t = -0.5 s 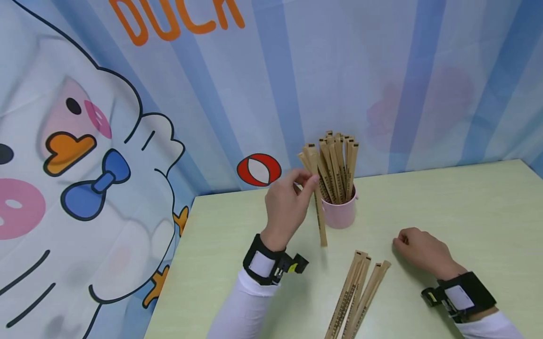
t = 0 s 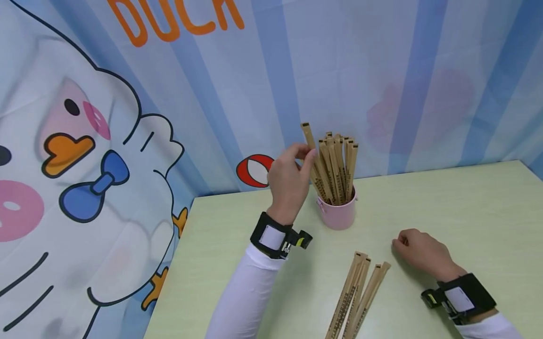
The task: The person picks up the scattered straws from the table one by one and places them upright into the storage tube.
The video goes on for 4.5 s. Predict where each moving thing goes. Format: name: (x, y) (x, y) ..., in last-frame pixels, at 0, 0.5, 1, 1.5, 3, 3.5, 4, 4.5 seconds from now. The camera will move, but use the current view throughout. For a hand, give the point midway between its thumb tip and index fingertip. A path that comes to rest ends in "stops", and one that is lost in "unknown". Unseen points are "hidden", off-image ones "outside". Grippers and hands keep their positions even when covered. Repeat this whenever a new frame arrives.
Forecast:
paper-wrapped straw: (317, 162) (318, 176) (320, 177) hidden hidden hidden hidden hidden
paper-wrapped straw: (369, 303) (369, 303) (369, 303) (369, 303) (366, 304) (367, 307) (380, 304) (389, 304)
left hand: (311, 153) (312, 170) (312, 179) (310, 195) (310, 248) stops
right hand: (389, 241) (388, 241) (387, 241) (386, 241) (380, 273) (374, 272) (376, 270) (379, 271)

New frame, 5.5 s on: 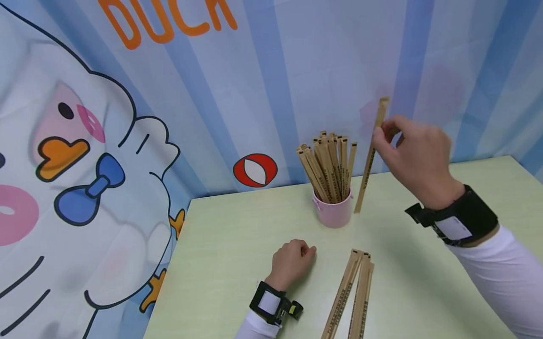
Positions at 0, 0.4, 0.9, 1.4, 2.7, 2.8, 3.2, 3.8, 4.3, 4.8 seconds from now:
paper-wrapped straw: (371, 155) (348, 147) (342, 170) (341, 172) hidden hidden hidden hidden hidden hidden
left hand: (308, 247) (308, 247) (307, 248) (308, 248) (307, 249) (306, 249) (319, 260) (336, 282) (334, 283) (332, 278)
right hand: (372, 137) (348, 129) (335, 159) (335, 168) (373, 223) stops

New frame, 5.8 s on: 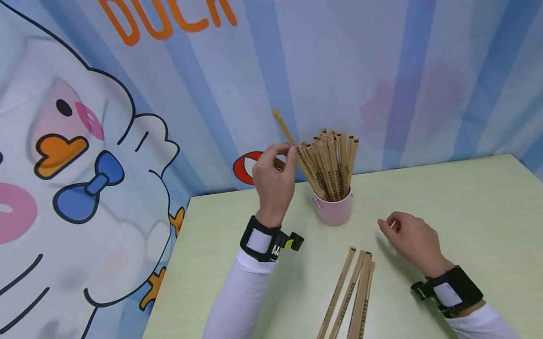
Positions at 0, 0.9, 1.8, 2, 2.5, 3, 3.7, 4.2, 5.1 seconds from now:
paper-wrapped straw: (299, 153) (313, 175) hidden hidden hidden hidden hidden hidden hidden
paper-wrapped straw: (367, 304) (367, 304) (367, 304) (367, 304) (367, 304) (367, 304) (366, 303) (363, 303) (391, 293)
left hand: (294, 152) (312, 175) (313, 187) (312, 196) (313, 231) (311, 248) stops

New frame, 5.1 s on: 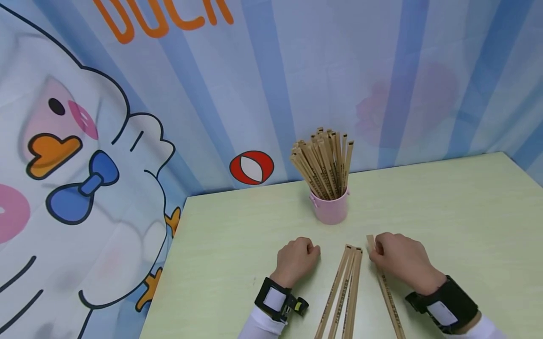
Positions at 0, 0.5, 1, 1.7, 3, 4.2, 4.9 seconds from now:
paper-wrapped straw: (387, 292) (379, 240) (354, 138) (338, 161) (336, 171) hidden hidden
left hand: (310, 247) (310, 247) (309, 247) (309, 247) (309, 247) (310, 247) (331, 267)
right hand: (369, 248) (367, 202) (356, 115) (332, 144) (334, 166) (374, 220) (373, 221)

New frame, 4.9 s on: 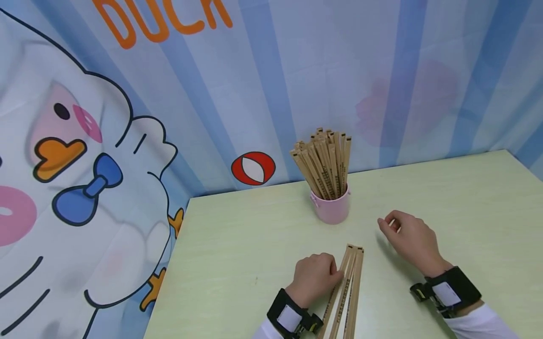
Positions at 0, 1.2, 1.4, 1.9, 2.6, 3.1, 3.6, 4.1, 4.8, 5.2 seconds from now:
paper-wrapped straw: (334, 292) (327, 267) (320, 240) (295, 149) (310, 175) (314, 176) hidden hidden hidden hidden
left hand: (332, 267) (319, 240) (310, 210) (291, 145) (312, 167) (318, 185) (316, 187) (317, 232) (316, 254) (315, 253)
right hand: (374, 221) (371, 230) (371, 232) (372, 232) (372, 233) (372, 234) (371, 234) (371, 234) (369, 247) (355, 266)

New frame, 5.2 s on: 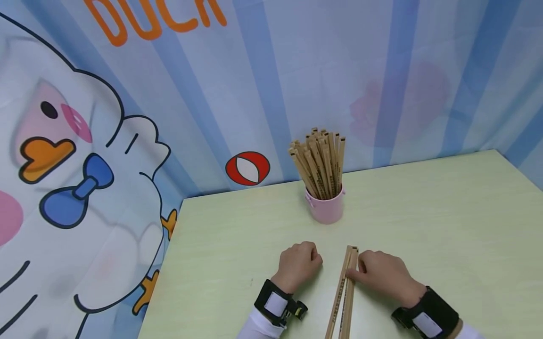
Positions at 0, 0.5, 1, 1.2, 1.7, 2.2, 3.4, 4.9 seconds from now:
paper-wrapped straw: (349, 295) (361, 295) (366, 287) (372, 280) (366, 205) (341, 145) (330, 171) hidden
right hand: (349, 266) (350, 271) (354, 262) (355, 253) (351, 190) (335, 145) (324, 175) (378, 239)

